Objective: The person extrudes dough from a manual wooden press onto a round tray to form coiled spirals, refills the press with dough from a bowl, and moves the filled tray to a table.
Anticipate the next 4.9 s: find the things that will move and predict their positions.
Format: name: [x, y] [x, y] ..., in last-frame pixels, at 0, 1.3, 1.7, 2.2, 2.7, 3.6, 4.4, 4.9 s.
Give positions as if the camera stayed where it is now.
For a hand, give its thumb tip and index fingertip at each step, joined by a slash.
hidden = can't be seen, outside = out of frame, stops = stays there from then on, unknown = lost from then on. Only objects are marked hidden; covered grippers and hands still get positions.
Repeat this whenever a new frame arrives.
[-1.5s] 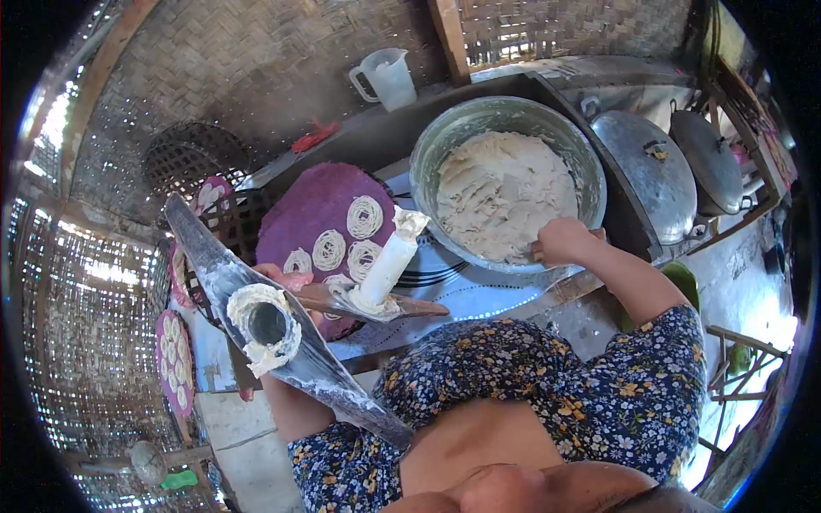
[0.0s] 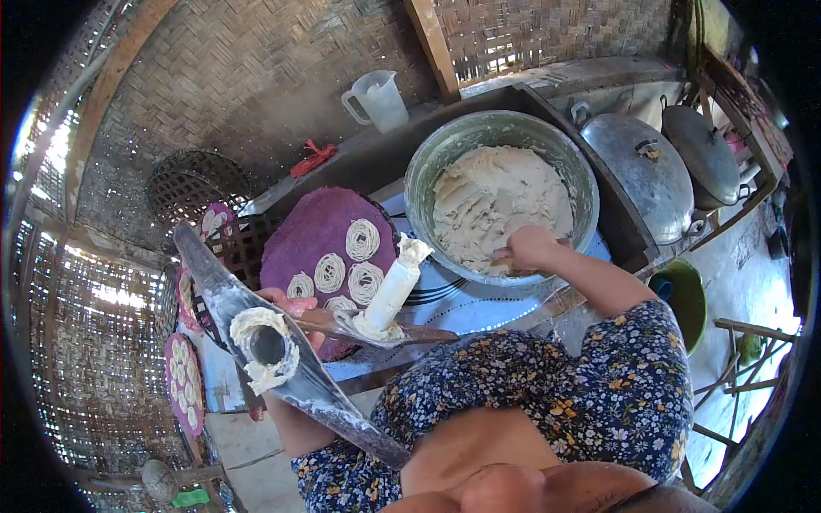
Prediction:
wooden press base with metal cylinder: [267, 345] [294, 318] [305, 304] [394, 221] [409, 200] [415, 201] [416, 181] [393, 180]
wooden press plunger: [375, 327] [386, 317] [384, 313] [405, 274] [418, 271] [413, 276] [439, 258] [443, 263]
wooden-handled spatula: [516, 254] [519, 251] [516, 259] [520, 175] [479, 164] [472, 182] [460, 161] [472, 160]
left hand: [322, 330]/[293, 307] [317, 319]/[306, 284] [337, 308]/[319, 280] [397, 229]/[385, 208] [413, 216]/[400, 200] [417, 219]/[400, 203] [416, 191]/[407, 181] [403, 182]/[405, 172]
right hand: [507, 260]/[520, 253] [513, 256]/[529, 250] [510, 260]/[529, 263] [551, 206]/[531, 193] [466, 196]/[447, 172] [465, 206]/[448, 198] [477, 180]/[489, 172] [488, 181]/[495, 171]

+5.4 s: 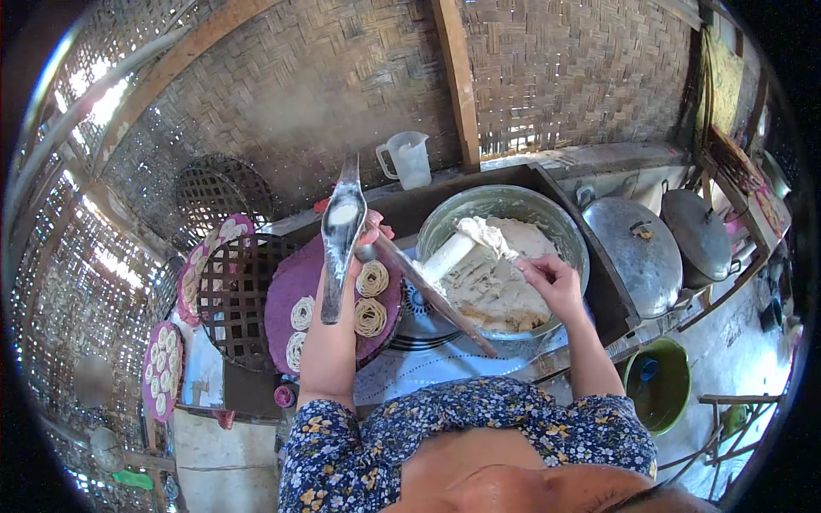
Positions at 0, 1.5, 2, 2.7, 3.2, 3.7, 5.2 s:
wooden press base with metal cylinder: [343, 218] [318, 340] [263, 397] [263, 424] [261, 321] [268, 336] [242, 358]
wooden press plunger: [425, 282] [310, 329] [259, 384] [258, 412] [288, 284] [267, 310] [257, 336]
wooden-handled spatula: [512, 255] [527, 326] stops
round purple tray: [333, 305] [333, 305] [333, 305] [368, 301] [350, 307] stops
left hand: [378, 236]/[374, 218] [342, 360]/[314, 310] [265, 385]/[256, 359] [255, 387]/[250, 375] [240, 333]/[228, 280] [187, 316]/[197, 301] [168, 341]/[180, 340]
right hand: [527, 273]/[532, 268] [350, 382]/[306, 333] [424, 291]/[435, 273] [431, 251]/[426, 262] [327, 342]/[326, 333] [308, 303]/[328, 326] [334, 351]/[335, 329]

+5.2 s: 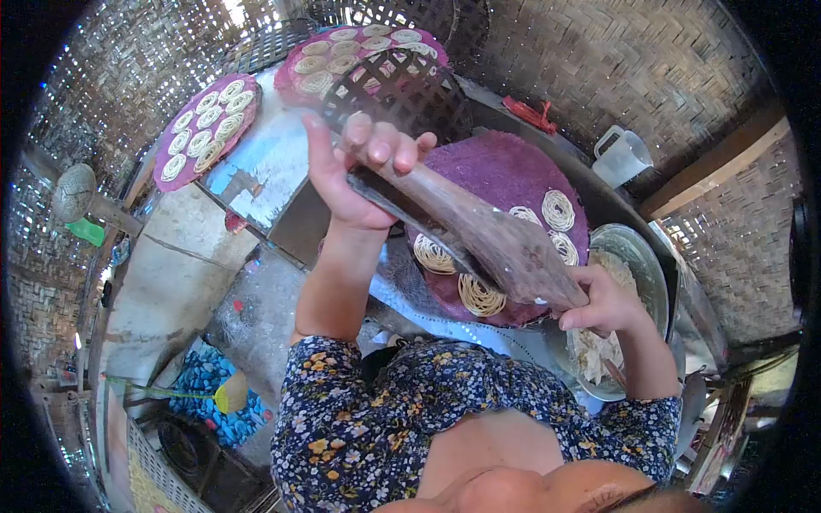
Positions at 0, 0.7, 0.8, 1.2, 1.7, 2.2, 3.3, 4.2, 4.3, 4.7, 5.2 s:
wooden press base with metal cylinder: [443, 246] [478, 233] [480, 209] [497, 183] [460, 180] [448, 164] [434, 190] [486, 168] [500, 163] [522, 184] [609, 257]
wooden press plunger: [503, 246] [515, 227] [521, 216] [540, 191] [481, 158] [479, 149] [480, 185] [519, 174] [533, 174] [559, 194] [659, 321]
left hand: [303, 119]/[352, 142] [466, 210]/[476, 217] [459, 209]/[464, 212] [430, 204]/[416, 162] [333, 70]/[383, 51] [311, 66]/[357, 46] [291, 80]/[347, 53] [459, 176]/[457, 180] [462, 180]/[452, 176] [490, 204]/[492, 158] [578, 298]/[576, 282]
right hand: [560, 329]/[542, 284] [554, 306]/[549, 263] [557, 297]/[549, 258] [573, 275]/[555, 255] [527, 188]/[518, 224] [530, 185]/[533, 209] [531, 231]/[527, 228] [554, 226]/[554, 243] [563, 228]/[560, 245] [582, 258]/[571, 269] [621, 321]/[660, 303]

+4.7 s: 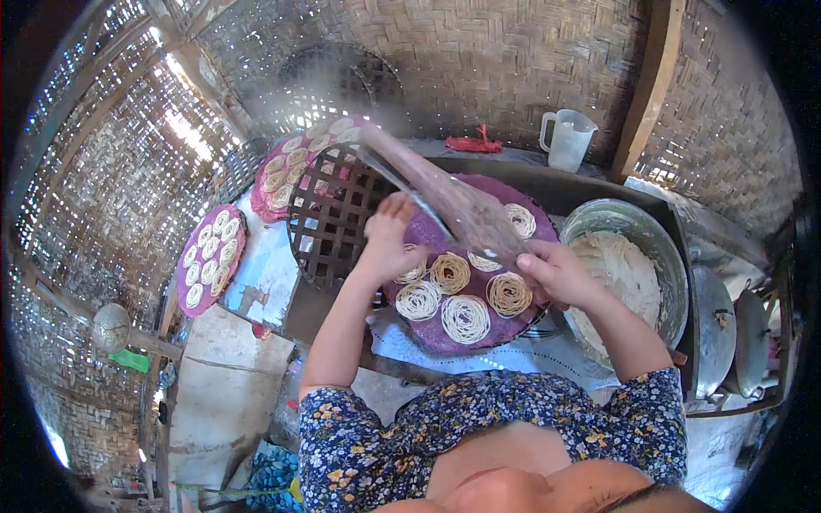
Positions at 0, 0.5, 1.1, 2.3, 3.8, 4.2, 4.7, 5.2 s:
wooden press base with metal cylinder: [439, 223] [549, 245] [556, 293] [478, 297] [465, 314] [493, 314] [521, 278] [582, 270]
wooden press plunger: [475, 215] [586, 286] [695, 329] [581, 315] [557, 335] [571, 338] [556, 323] [573, 321]
wooden-handled spatula: hidden hidden [673, 354] [643, 337] [640, 337] [628, 343] [672, 317] [680, 302]
left hand: [432, 248]/[420, 210] [535, 295]/[528, 282] [566, 310]/[572, 284] [508, 307]/[510, 271] [497, 330]/[488, 294] [530, 331]/[525, 295] [542, 296]/[540, 273] [589, 291]/[586, 257]
right hand: [516, 260]/[522, 272] [545, 303]/[562, 271] [733, 308]/[750, 292] [647, 337]/[649, 336] [634, 341]/[641, 344] [615, 341]/[623, 343] [677, 331]/[673, 324] [683, 312]/[680, 288]

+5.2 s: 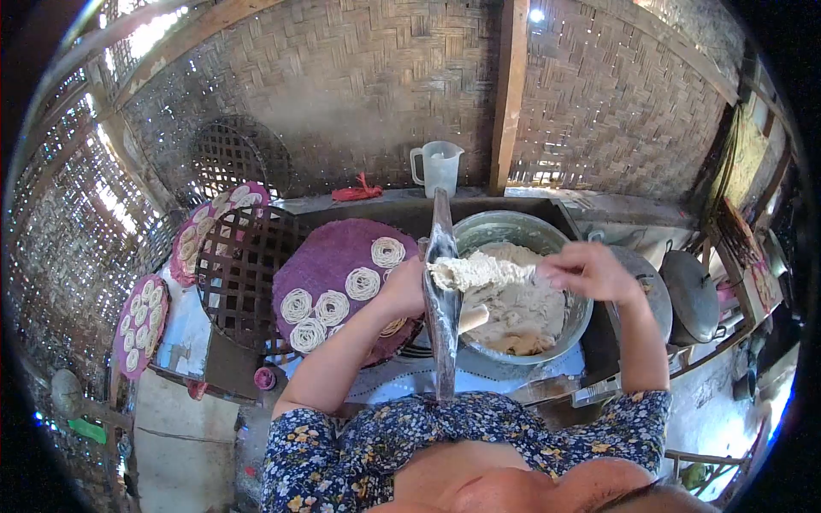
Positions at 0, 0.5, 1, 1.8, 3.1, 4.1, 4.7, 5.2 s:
wooden press base with metal cylinder: [443, 277] [453, 273] [458, 270] [458, 250] [359, 229] [279, 264] [139, 396] [136, 411]
wooden press plunger: [446, 326] [440, 329] [446, 325] [467, 315] [446, 295] [396, 291] [212, 424] [208, 425]
wooden-handled spatula: [534, 273] [526, 260] [547, 251] [515, 271] [528, 278] [537, 312] [527, 333] [527, 333]
round purple tray: [346, 290] [346, 290] [346, 290] [346, 290] [346, 290] [346, 290] [346, 290] [365, 306]
left hand: [452, 294]/[446, 266] [462, 284]/[450, 266] [469, 279]/[460, 259] [461, 254]/[454, 246] [388, 247]/[398, 228] [306, 284]/[308, 255] [147, 408]/[155, 407] [157, 434]/[150, 413]
right hand: [555, 284]/[546, 264] [510, 283]/[496, 266] [555, 264]/[558, 250] [520, 282]/[529, 274] [538, 292]/[537, 285] [550, 324]/[553, 315] [426, 336]/[431, 315] [429, 246]/[425, 259]

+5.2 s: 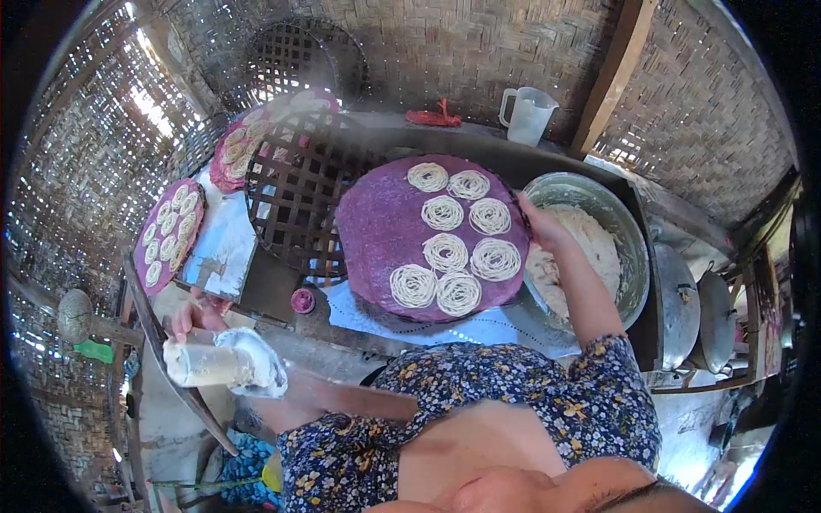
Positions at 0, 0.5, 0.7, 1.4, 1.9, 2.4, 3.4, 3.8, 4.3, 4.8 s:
wooden press base with metal cylinder: [159, 349] [233, 244] [297, 226] [388, 234] [384, 184] [398, 201] [375, 181] [348, 196] [400, 202] [418, 183]
wooden press plunger: [250, 364] [362, 264] [417, 227] [421, 205] [427, 163] [420, 180] [418, 171] [395, 185] [444, 203] [456, 186]
left hand: [184, 377]/[177, 350] [259, 277]/[253, 233] [333, 213]/[324, 160] [408, 263]/[398, 205] [337, 170]/[352, 109] [291, 133]/[321, 112] [263, 133]/[290, 101] [234, 144]/[264, 109] [394, 160]/[428, 168] [425, 203]/[431, 207]
right hand: [522, 193]/[508, 204] [456, 218]/[364, 271] [480, 226]/[408, 249] [441, 275]/[420, 196] [480, 217]/[449, 216] [468, 192]/[462, 223] [493, 210]/[495, 213] [471, 227]/[469, 221] [506, 247]/[504, 241] [500, 234]/[503, 227]

